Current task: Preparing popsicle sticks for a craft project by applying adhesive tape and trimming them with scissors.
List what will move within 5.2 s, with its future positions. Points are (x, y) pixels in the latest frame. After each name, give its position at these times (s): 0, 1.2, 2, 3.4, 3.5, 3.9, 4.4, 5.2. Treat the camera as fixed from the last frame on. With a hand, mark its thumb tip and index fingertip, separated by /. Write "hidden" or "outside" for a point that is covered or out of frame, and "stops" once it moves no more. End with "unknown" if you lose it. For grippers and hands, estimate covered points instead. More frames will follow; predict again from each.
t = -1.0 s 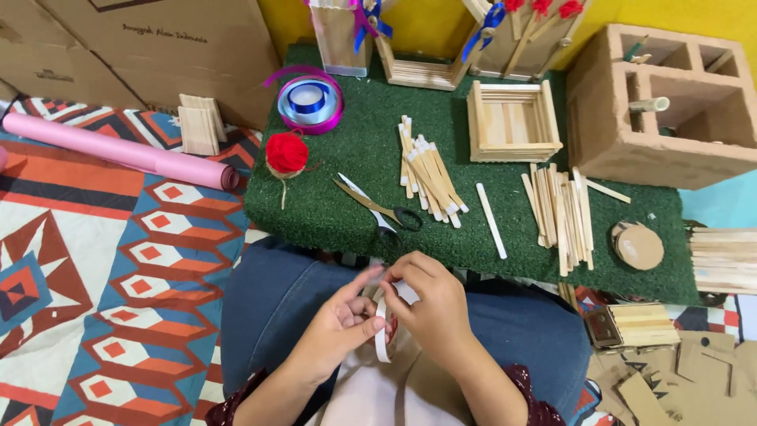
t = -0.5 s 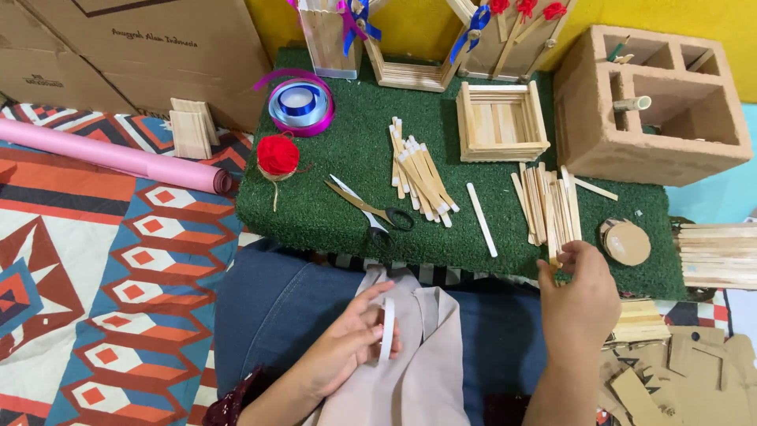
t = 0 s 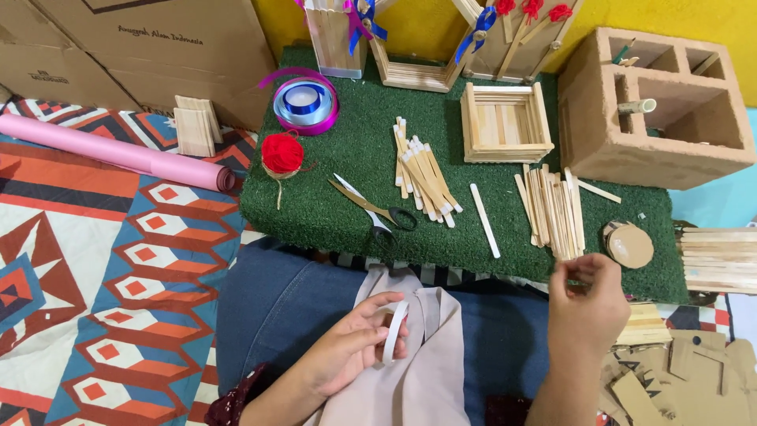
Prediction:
white adhesive tape roll: (394, 330) (377, 289) (374, 291) (370, 306) (365, 297) (344, 290) (357, 298) (350, 299)
black-handled scissors: (373, 211) (373, 211) (373, 211) (373, 211) (373, 211) (373, 211) (373, 211) (377, 269)
wooden popsicle stick: hidden (378, 301) (381, 324) (512, 224) stops
left hand: (383, 335)/(401, 296) (397, 311)/(403, 293) (399, 324)/(408, 313) (380, 331)/(367, 280) (375, 333)/(366, 279) (366, 326)/(363, 283) (358, 318)/(361, 304) (350, 307)/(353, 284)
right hand: (562, 269)/(578, 264) (425, 311)/(424, 313) (416, 313)/(423, 318) (418, 299)/(417, 283) (384, 321)/(383, 300) (366, 322)/(368, 311) (369, 290)/(379, 272) (401, 303)/(385, 266)

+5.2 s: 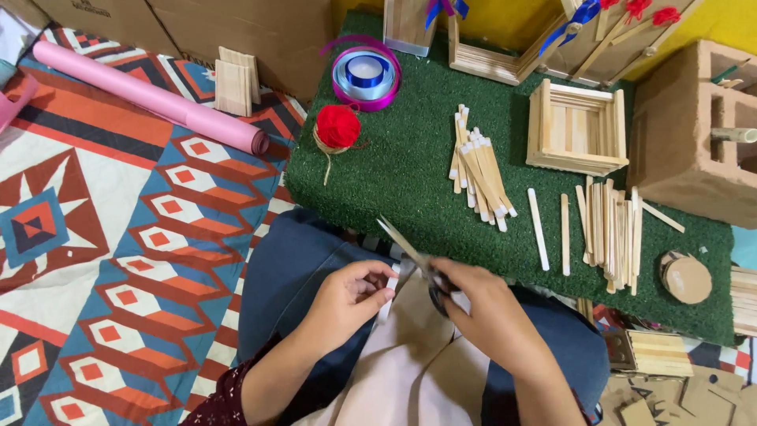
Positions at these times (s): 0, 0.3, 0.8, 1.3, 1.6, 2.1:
white adhesive tape roll: (389, 291) (394, 298) (398, 309) (398, 313) (388, 323) (390, 311)
black-handled scissors: (423, 265) (440, 316) (440, 322) (440, 325) (440, 320) (447, 211)
left hand: (388, 299)/(395, 276) (394, 306)/(401, 286) (400, 320)/(408, 306) (401, 324)/(408, 311) (395, 328)/(410, 310) (381, 304)/(384, 274)
right hand: (444, 304)/(432, 264) (434, 370)/(443, 318) (457, 351)/(451, 327) (466, 345)/(452, 330) (457, 352)/(453, 308) (452, 242)/(464, 231)

